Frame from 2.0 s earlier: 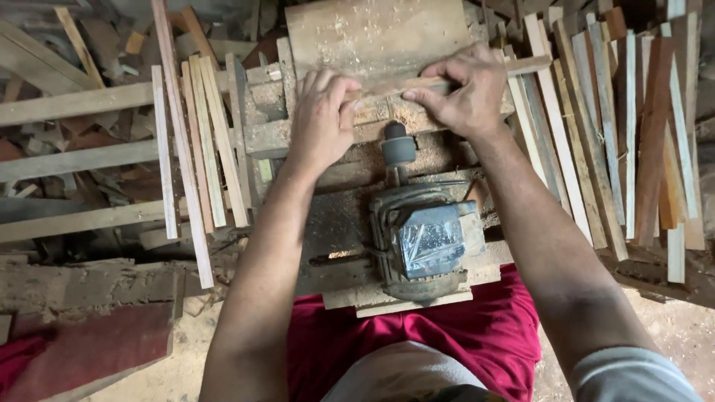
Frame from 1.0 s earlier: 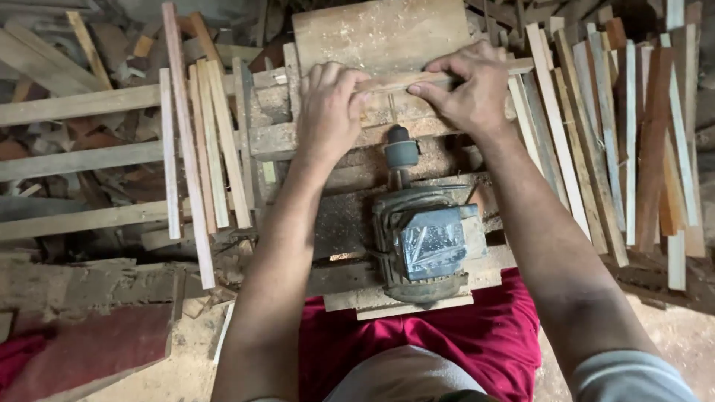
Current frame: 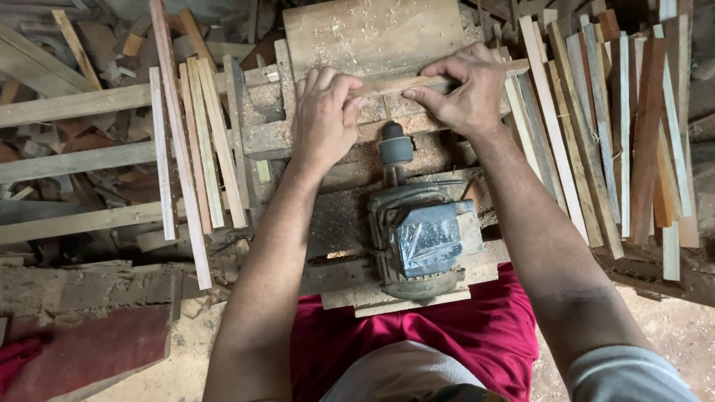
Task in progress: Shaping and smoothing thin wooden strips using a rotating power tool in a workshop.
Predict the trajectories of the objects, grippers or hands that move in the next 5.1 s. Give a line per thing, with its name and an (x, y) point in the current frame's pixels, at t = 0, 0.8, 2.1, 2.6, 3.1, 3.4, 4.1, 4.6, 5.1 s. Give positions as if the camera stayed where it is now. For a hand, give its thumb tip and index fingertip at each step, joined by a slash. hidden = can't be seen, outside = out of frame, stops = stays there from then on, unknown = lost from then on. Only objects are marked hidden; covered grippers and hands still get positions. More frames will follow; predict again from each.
short pale wooden strip: (416, 82) (416, 92) (392, 86) (394, 89) (382, 78) (382, 81) (383, 89) (383, 96) (362, 81)
left hand: (354, 99)/(354, 89) (358, 107)/(358, 97) (346, 100)/(350, 87) (347, 104)/(351, 90) (335, 98)/(338, 80) (347, 92)/(349, 84) (345, 103)/(349, 90) (348, 104)/(349, 100) (353, 91)/(351, 73)

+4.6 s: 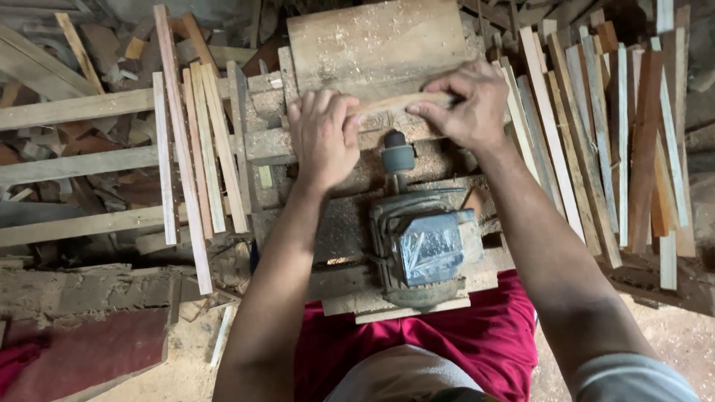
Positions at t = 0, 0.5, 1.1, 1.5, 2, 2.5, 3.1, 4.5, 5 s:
short pale wooden strip: (387, 105) (365, 90) (372, 98) (372, 101) (366, 104) (357, 96) (353, 102) (340, 102) (339, 105)
left hand: (351, 112)/(352, 108) (356, 100)/(355, 82) (348, 105)/(351, 95) (348, 110)/(352, 100) (346, 110)/(351, 105) (355, 101)/(355, 89) (350, 108)/(353, 96) (354, 102)/(358, 93) (355, 110)/(360, 96)

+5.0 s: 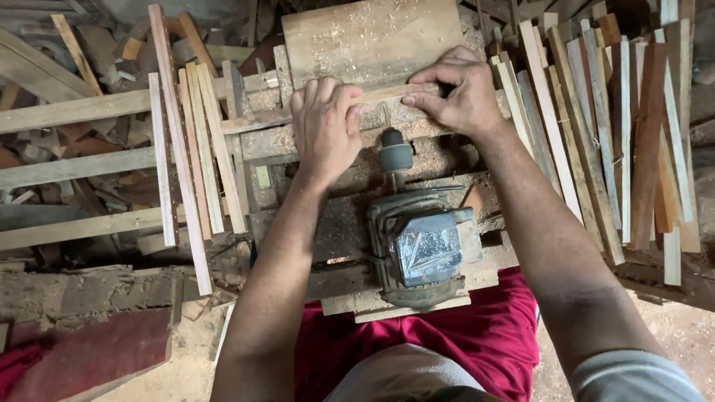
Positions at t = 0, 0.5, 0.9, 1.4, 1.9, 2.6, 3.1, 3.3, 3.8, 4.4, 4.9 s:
short pale wooden strip: (335, 104) (336, 110) (321, 96) (314, 105) (314, 111) (304, 103) (298, 104) (296, 106) (297, 111) (297, 115) (276, 118)
left hand: (351, 108)/(356, 94) (351, 111)/(357, 105) (338, 104)/(350, 80) (348, 104)/(353, 90) (349, 110)/(354, 96) (336, 106)/(344, 92) (347, 102)/(355, 87) (345, 103)/(353, 89) (346, 108)/(353, 95) (347, 108)/(353, 100) (272, 131)/(263, 114)
right hand: (404, 99)/(410, 79) (408, 105)/(411, 86) (402, 92)/(407, 71) (398, 100)/(403, 75) (399, 104)/(404, 81) (403, 93)/(403, 73) (398, 96)/(402, 77) (396, 97)/(401, 77) (398, 103)/(402, 81) (399, 105)/(403, 86) (335, 83)/(351, 89)

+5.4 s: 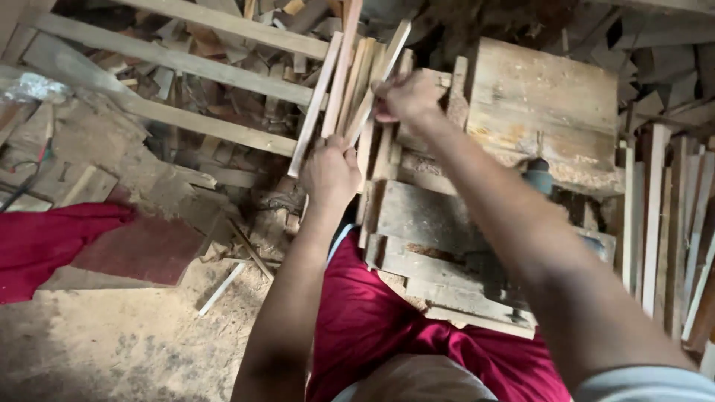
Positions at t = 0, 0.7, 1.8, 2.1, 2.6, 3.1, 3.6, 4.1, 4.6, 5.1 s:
short pale wooden strip: (364, 109) (342, 117) stops
long tan wooden strip: hidden hidden outside outside outside outside outside outside (631, 130) (603, 131)
left hand: (349, 152)/(342, 150) (556, 130)/(554, 115) outside (698, 136)/(691, 127) (667, 123)/(670, 104) (660, 116)/(652, 83) (633, 106)/(631, 74) (565, 136)/(561, 121) (532, 114)/(543, 89) (512, 119)/(519, 106)
right hand: (371, 83)/(375, 96) (574, 128)/(571, 127) outside outside/(704, 224) (701, 246)/(684, 248) (706, 247)/(682, 242) outside/(698, 256) outside (599, 134)/(600, 122) (584, 141)/(597, 124)

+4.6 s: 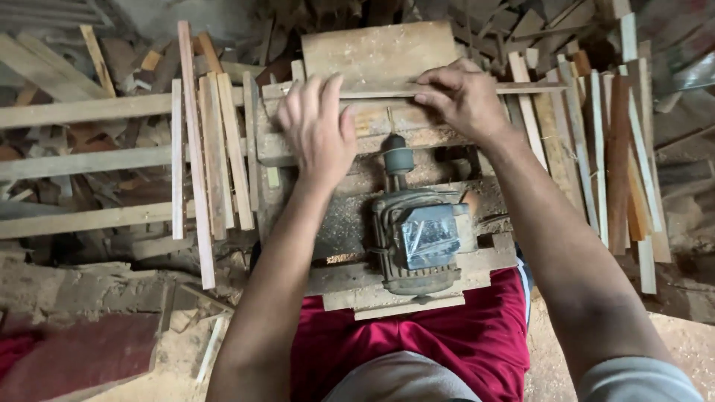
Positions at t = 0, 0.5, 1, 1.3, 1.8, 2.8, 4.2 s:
long tan wooden strip: (416, 92) (417, 95) (423, 95) (428, 96) (431, 96) (421, 95) (413, 97)
left hand: (350, 100)/(340, 75) (351, 106)/(352, 92) (368, 106)/(365, 93) (370, 107)/(368, 96) (366, 107)/(370, 98) (369, 104)/(367, 93) (353, 111)/(363, 92)
right hand: (418, 96)/(420, 83) (424, 102)/(430, 82) (413, 105)/(425, 83) (414, 103)/(428, 86) (416, 104)/(430, 88) (409, 105)/(423, 79) (419, 104)/(434, 83)

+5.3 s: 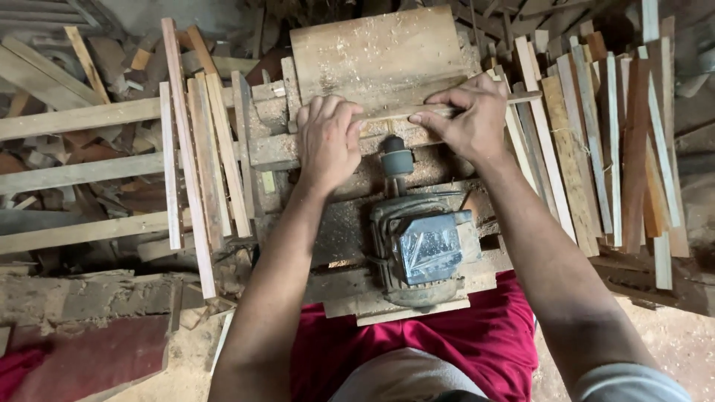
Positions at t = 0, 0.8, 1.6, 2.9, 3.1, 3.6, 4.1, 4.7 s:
long tan wooden strip: (407, 112) (396, 104) (383, 102) (363, 107) (363, 110) (365, 118) (346, 110) (347, 122)
left hand: (356, 120)/(358, 114) (354, 112)/(356, 103) (357, 113)/(356, 96) (356, 111)/(357, 100) (354, 114)/(357, 103) (357, 117)/(358, 113) (355, 111)/(357, 103) (357, 119)/(357, 119)
right hand: (417, 120)/(431, 96) (415, 108)/(431, 86) (413, 106)/(425, 83) (410, 110)/(424, 84) (410, 111)/(424, 87) (414, 116)/(427, 93) (405, 109)/(414, 87) (408, 118)/(416, 99)

